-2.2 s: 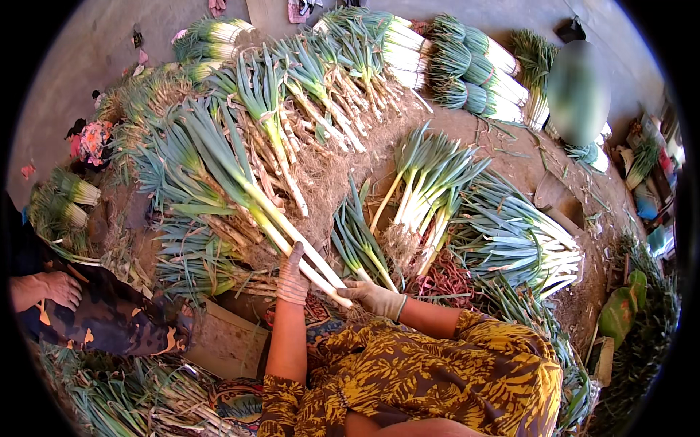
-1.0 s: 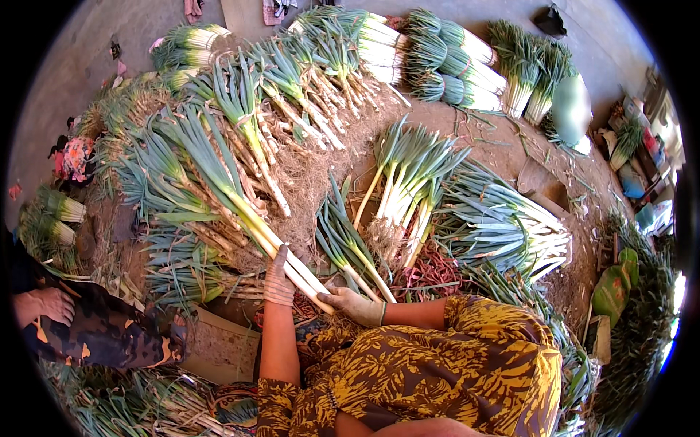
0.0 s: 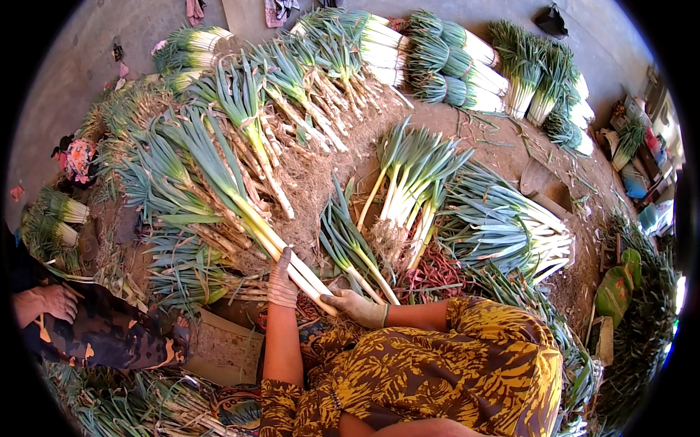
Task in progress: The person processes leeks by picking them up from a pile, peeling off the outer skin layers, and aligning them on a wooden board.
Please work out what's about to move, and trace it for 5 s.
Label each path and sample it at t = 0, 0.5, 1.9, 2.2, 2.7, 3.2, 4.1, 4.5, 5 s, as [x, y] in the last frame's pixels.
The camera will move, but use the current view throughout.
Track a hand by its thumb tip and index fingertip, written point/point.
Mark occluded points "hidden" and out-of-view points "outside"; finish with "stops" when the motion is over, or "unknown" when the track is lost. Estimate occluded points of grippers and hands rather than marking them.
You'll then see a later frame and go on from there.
right hand: [322, 294]/[320, 296] [322, 294]/[318, 296] [321, 298]/[317, 295] [320, 293]/[316, 299] [324, 298]/[318, 297] [323, 299]/[321, 293] [387, 81]/[385, 71] [368, 136]/[366, 131] [322, 300]/[317, 294]

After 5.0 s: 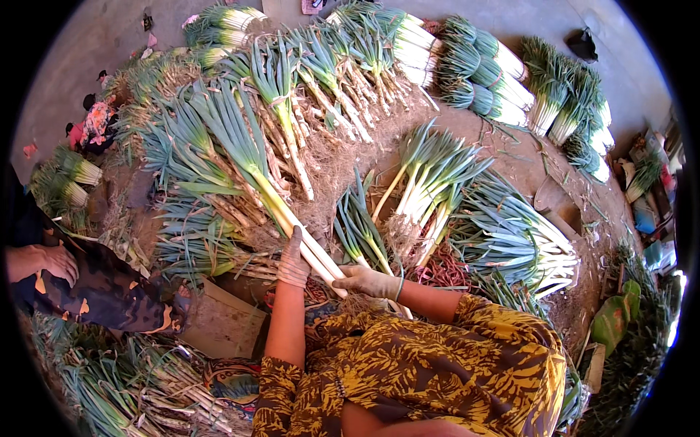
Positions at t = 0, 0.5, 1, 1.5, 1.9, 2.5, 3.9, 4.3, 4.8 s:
right hand: [332, 284]/[328, 278] [354, 291]/[354, 287] [350, 268]/[349, 258] [346, 288]/[344, 281] [393, 305]/[393, 302] [330, 284]/[325, 271] [333, 290]/[328, 286] stops

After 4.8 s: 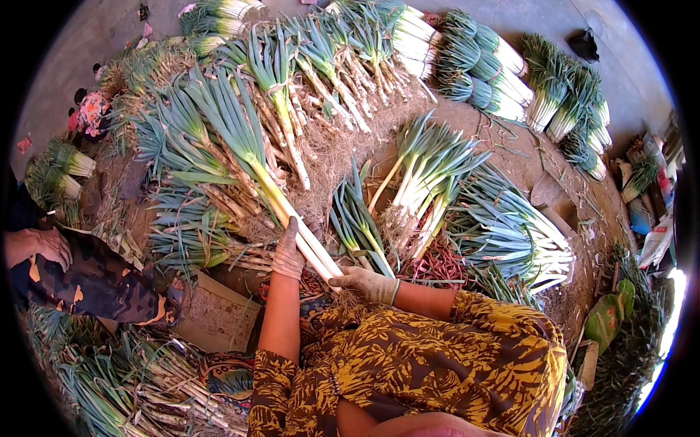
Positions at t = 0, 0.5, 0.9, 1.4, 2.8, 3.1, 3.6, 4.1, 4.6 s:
bunch of peeled leeks: [266, 181] [266, 182] [266, 183] [268, 184] [181, 275] [172, 270] [169, 255] [187, 282] [217, 288]
single peeled leek: hidden hidden hidden hidden hidden hidden [430, 181] [424, 171] [299, 116]
left hand: [291, 219]/[304, 212] [292, 219]/[303, 213] [292, 219]/[303, 212] [292, 218]/[304, 213] [190, 287]/[198, 273] [181, 289]/[189, 276] [180, 291]/[192, 289] [195, 296]/[206, 292] [226, 291]/[231, 281]
right hand: [330, 280]/[324, 276] [331, 279]/[326, 276] [329, 280]/[324, 277] [331, 279]/[326, 275] [385, 243]/[384, 241] [398, 207]/[399, 205] [421, 183]/[427, 175] [441, 169]/[433, 176] [336, 183]/[332, 174]

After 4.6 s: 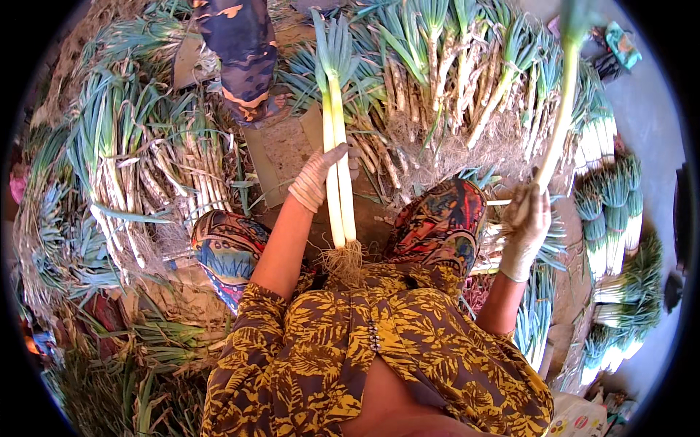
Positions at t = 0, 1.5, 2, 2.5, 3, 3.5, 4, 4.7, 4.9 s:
bunch of peeled leeks: [335, 133] [340, 125] [333, 118] [321, 122] [321, 117] [304, 137] [305, 135] [268, 104] [273, 122]
single peeled leek: [562, 120] [356, 122] [347, 114] [335, 118] [334, 113] hidden hidden hidden hidden
left hand: [344, 145]/[350, 141] [351, 135]/[357, 134] [345, 132]/[347, 129] [336, 128]/[340, 126] [328, 119]/[332, 112] [320, 131]/[323, 128] [305, 117]/[314, 99] [272, 100]/[273, 103] [281, 125]/[282, 129]
right hand: [534, 185]/[532, 174] [367, 204]/[370, 170] [366, 207]/[376, 174] [358, 209]/[366, 170] [361, 217]/[356, 193] [368, 226]/[372, 187] [335, 218]/[349, 172] [279, 149]/[295, 124] [285, 163]/[294, 147]

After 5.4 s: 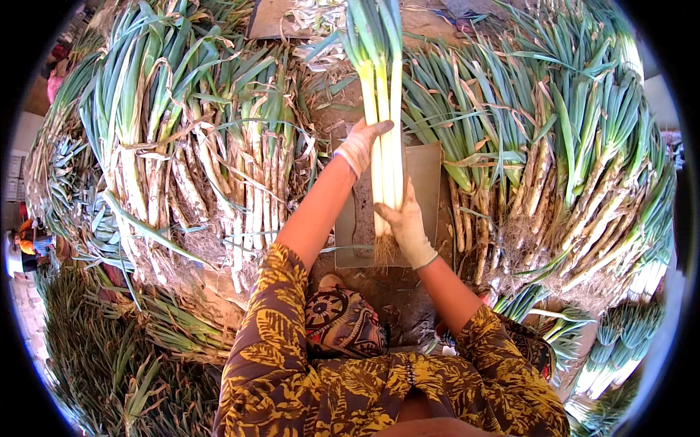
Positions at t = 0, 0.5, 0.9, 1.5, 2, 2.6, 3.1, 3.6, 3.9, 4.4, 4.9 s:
bunch of peeled leeks: [384, 115] [367, 159] [355, 138] [363, 151] [369, 170] [366, 164] [363, 162] [370, 152] [355, 143] [344, 139] [335, 141]
single peeled leek: [396, 115] [379, 159] [371, 138] [374, 152] [379, 169] [376, 164] [374, 162] hidden hidden hidden hidden
left hand: [391, 126]/[389, 122] [375, 171]/[371, 168] [372, 166]/[361, 152] [372, 159]/[367, 159] [355, 252]/[354, 242] [361, 213]/[366, 196] [370, 211]/[371, 194] [368, 211]/[378, 193] [352, 200]/[359, 184] [350, 209]/[353, 178] [346, 209]/[349, 177]
right hand: [377, 207]/[401, 174] [367, 244]/[380, 213] [367, 253]/[383, 212] [367, 223]/[376, 201] [373, 230]/[379, 209] [364, 233]/[378, 212] [372, 237]/[382, 217] [371, 231]/[371, 226] [401, 233]/[398, 217] [527, 350]/[529, 351] [519, 324]/[522, 320]

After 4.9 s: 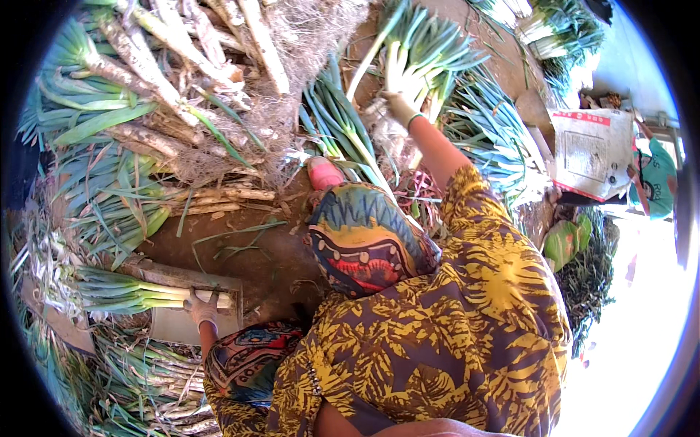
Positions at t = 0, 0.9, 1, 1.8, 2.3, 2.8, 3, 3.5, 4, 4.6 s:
pair of peeled leeks: [394, 71] [349, 101] [349, 101] [349, 101] [349, 101] [349, 101] [349, 101] [349, 101] hidden hidden
slender peeled leek: hidden [425, 122] [425, 122] [425, 107] [355, 105] [355, 105] [355, 105] [355, 105] hidden hidden
peeled leek with drooping leaves: hidden hidden hidden [435, 109] [376, 121] [376, 121] [380, 121] [445, 125] [84, 88] [95, 247]
right hand: [387, 103]/[385, 98] [415, 172]/[413, 158] [422, 173]/[415, 162] [413, 126]/[414, 119] [402, 227]/[407, 210] [379, 145]/[382, 147] [373, 149]/[370, 141] [436, 115]/[421, 114] unknown

